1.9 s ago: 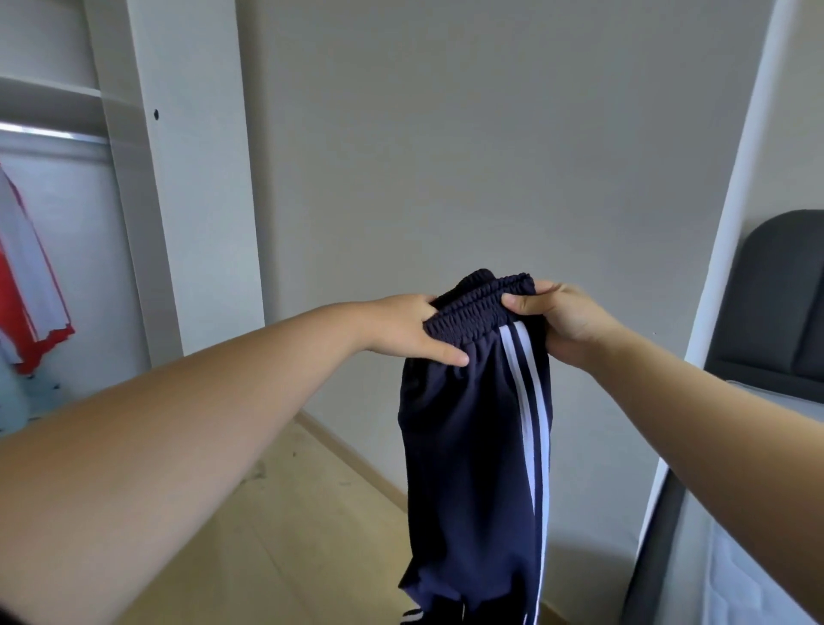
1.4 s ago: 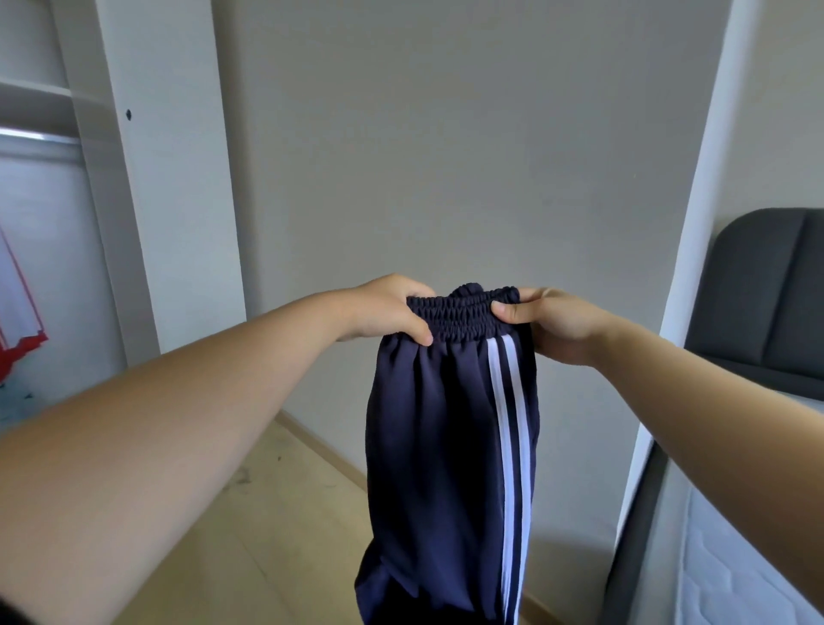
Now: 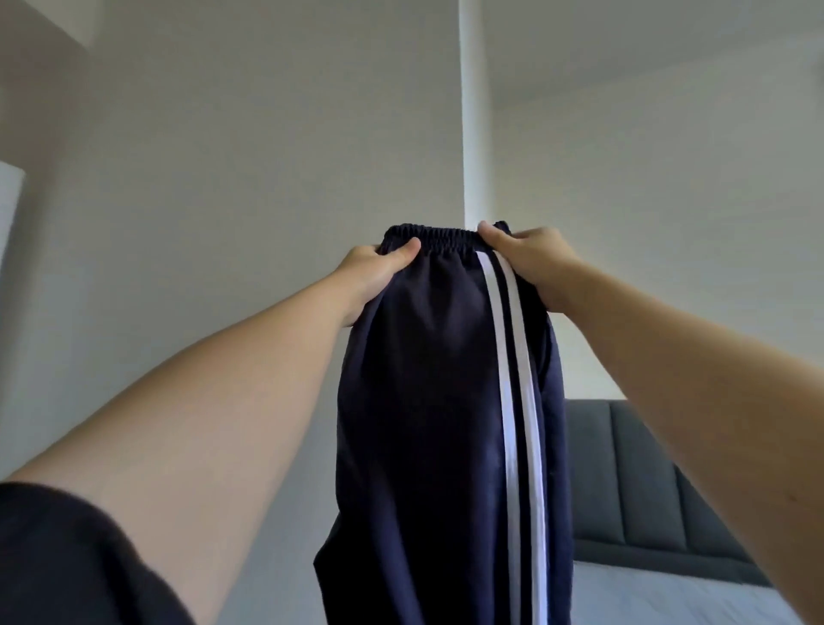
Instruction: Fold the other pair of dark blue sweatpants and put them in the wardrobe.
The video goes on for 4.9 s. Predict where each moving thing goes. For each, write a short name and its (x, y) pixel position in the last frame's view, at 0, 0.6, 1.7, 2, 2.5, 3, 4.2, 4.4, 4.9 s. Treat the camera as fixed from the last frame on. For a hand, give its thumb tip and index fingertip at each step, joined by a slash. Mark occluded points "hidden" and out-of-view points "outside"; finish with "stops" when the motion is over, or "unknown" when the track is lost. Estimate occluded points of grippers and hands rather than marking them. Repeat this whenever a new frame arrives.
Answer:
dark blue sweatpants with white stripes: (448, 464) (603, 537) outside outside outside outside outside outside outside
left hand: (420, 238)/(417, 264) (560, 379)/(546, 380) outside outside outside outside outside outside outside
right hand: (472, 223)/(483, 262) (616, 379)/(643, 381) outside outside unknown

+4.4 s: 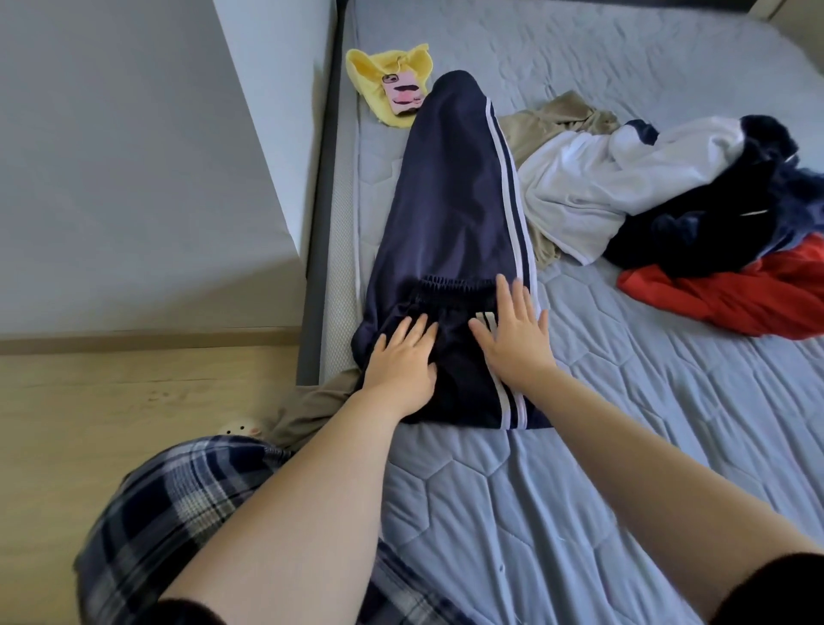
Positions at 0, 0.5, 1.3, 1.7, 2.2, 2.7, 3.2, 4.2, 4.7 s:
dark blue sweatpants with white stripes: (451, 260) (453, 263) (474, 357) (471, 323) (468, 316) (470, 307) (474, 309) (468, 300) (468, 301)
right hand: (474, 317)/(502, 274) (486, 399)/(447, 349) (536, 395)/(499, 392) (505, 321)/(503, 322) (530, 336)/(535, 342) (540, 335)/(543, 359) (534, 328)/(540, 297) (523, 285)/(524, 280) (455, 413)/(467, 347)

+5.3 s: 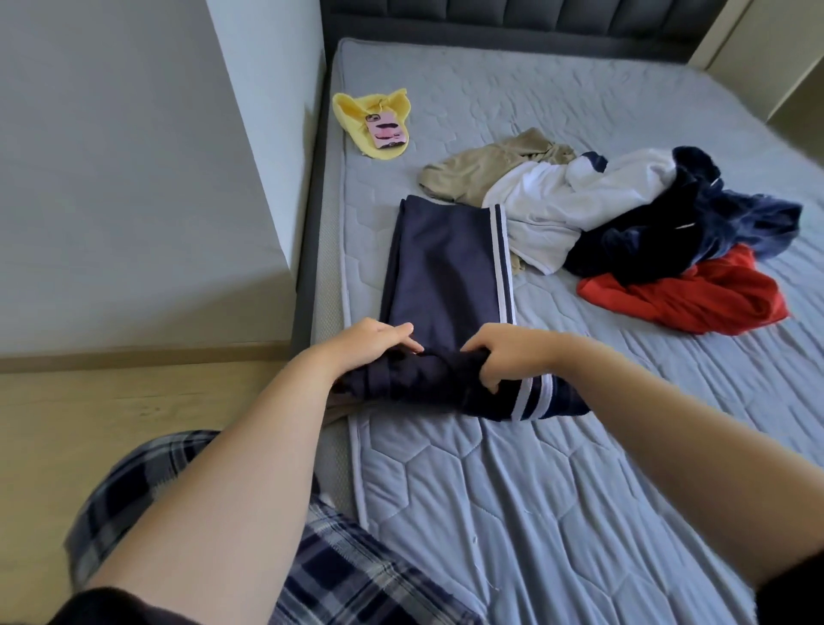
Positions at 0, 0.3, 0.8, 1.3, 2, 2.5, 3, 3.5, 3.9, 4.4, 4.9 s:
dark blue sweatpants with white stripes: (451, 322) (461, 356) (451, 351) (458, 344) (452, 342) (456, 344) (451, 343) (450, 340) (452, 340) (459, 361) (461, 361)
left hand: (413, 336)/(415, 356) (404, 348)/(410, 380) (397, 364)/(394, 350) (377, 337)/(383, 343) (445, 374)/(436, 334) (439, 377)/(438, 338) (436, 379)/(433, 342) (415, 363)/(419, 328) (419, 350)/(424, 352) (392, 289)/(390, 305) (440, 365)/(434, 331)
right hand: (494, 386)/(481, 383) (512, 362)/(487, 368) (469, 328)/(469, 334) (527, 343)/(522, 344) (521, 356)/(541, 380) (529, 318)/(540, 346) (528, 342)/(525, 343) (451, 432)/(459, 371) (495, 385)/(478, 383) (496, 303)/(475, 299) (497, 336)/(511, 321)

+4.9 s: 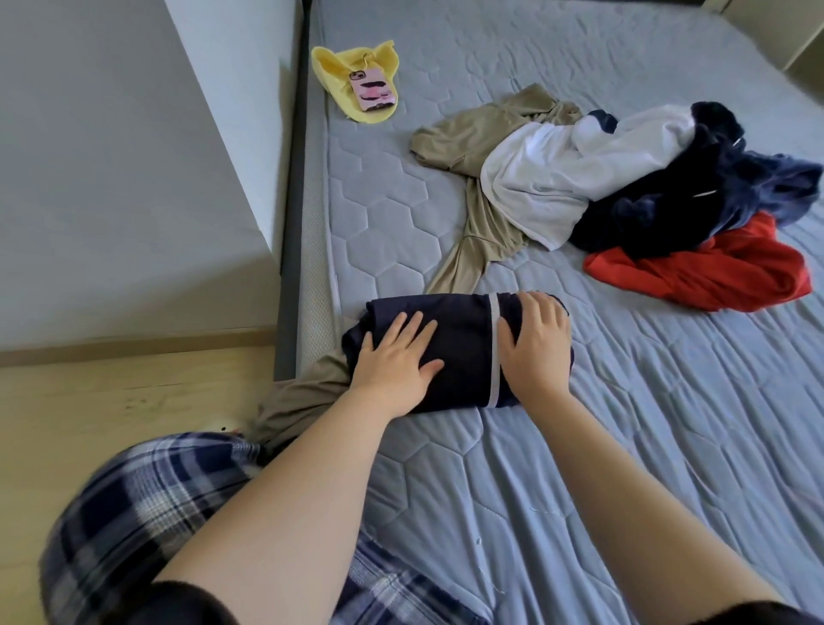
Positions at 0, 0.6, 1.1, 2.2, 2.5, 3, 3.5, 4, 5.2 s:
dark blue sweatpants with white stripes: (461, 350) (457, 351) (462, 349) (451, 323) (447, 315) (432, 319) (427, 283) (432, 348) (429, 363)
left hand: (438, 356)/(431, 317) (428, 356)/(422, 318) (438, 394)/(458, 327) (414, 339)/(432, 288) (406, 338)/(425, 288) (398, 325)/(409, 274) (380, 304)/(382, 246) (402, 389)/(432, 338) (422, 406)/(437, 366)
right hand: (500, 323)/(515, 305) (529, 347)/(539, 364) (518, 387)/(523, 365) (504, 370)/(500, 366) (507, 315)/(503, 326) (484, 373)/(480, 388) (495, 338)/(494, 344) (560, 311)/(552, 304) (491, 308)/(495, 311)

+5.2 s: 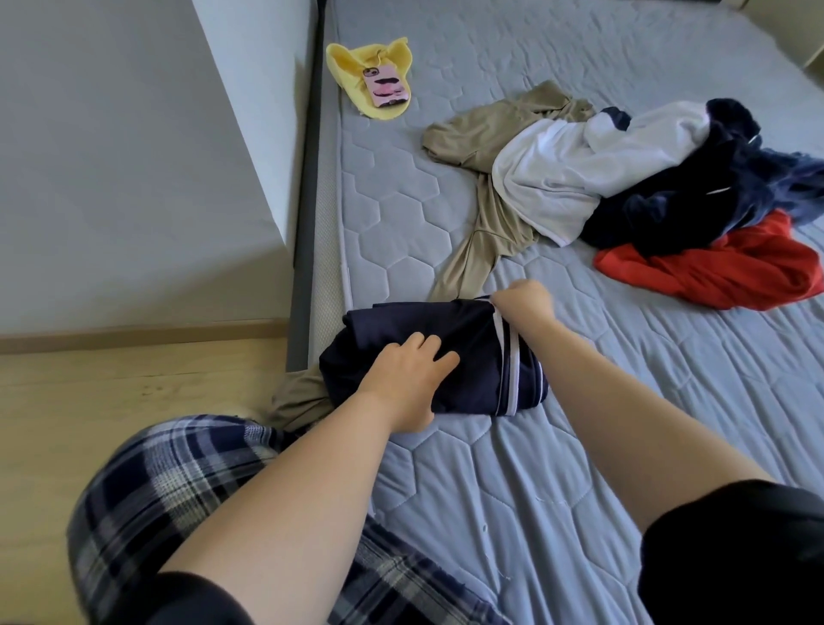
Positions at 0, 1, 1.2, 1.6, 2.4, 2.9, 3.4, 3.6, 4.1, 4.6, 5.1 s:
dark blue sweatpants with white stripes: (438, 354) (439, 338) (413, 254) (406, 300) (412, 305) stops
left hand: (431, 396)/(446, 357) (404, 312)/(405, 334) (352, 291)/(363, 283) (325, 308)/(318, 281) (402, 278)/(395, 300) (396, 282)/(392, 302) (403, 298)/(404, 311) (416, 323)/(426, 296) (403, 325)/(414, 312) (397, 318)/(408, 318) (404, 320)/(413, 309)
right hand: (500, 301)/(505, 304) (487, 290)/(486, 304) (462, 229)/(465, 208) (486, 359)/(464, 333) (484, 262)/(489, 275) (477, 336)/(483, 352) (450, 356)/(475, 365) (447, 374)/(473, 385) (477, 380)/(484, 379) (508, 361)/(513, 361) (480, 266)/(480, 248)

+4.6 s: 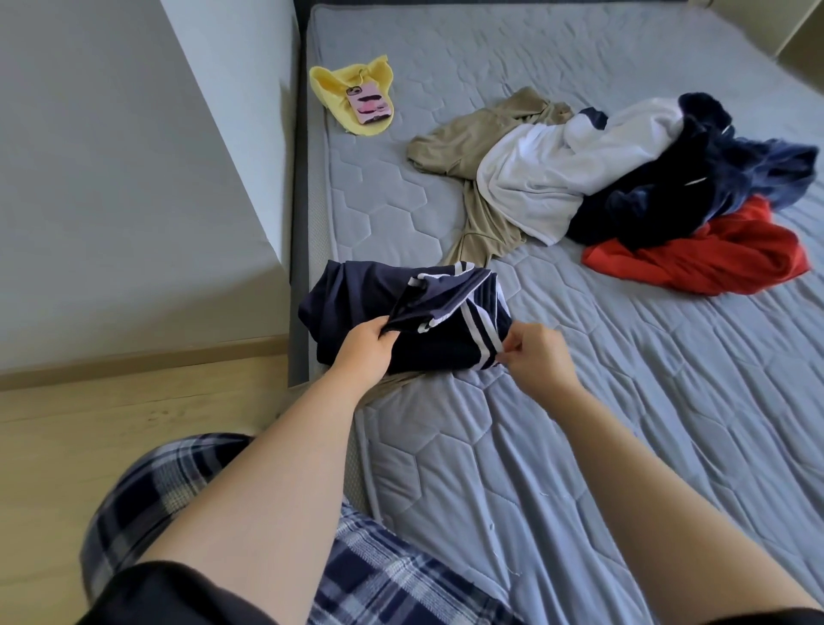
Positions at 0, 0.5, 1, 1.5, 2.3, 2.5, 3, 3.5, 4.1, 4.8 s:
dark blue sweatpants with white stripes: (406, 316) (409, 313) (410, 330) (377, 297) outside outside hidden hidden hidden hidden
left hand: (393, 325)/(403, 325) (399, 328)/(407, 316) (390, 348)/(382, 337) (304, 237)/(344, 276) outside outside unknown
right hand: (504, 360)/(507, 359) (469, 270)/(468, 253) (431, 317)/(436, 303) (381, 288)/(375, 266) outside outside unknown

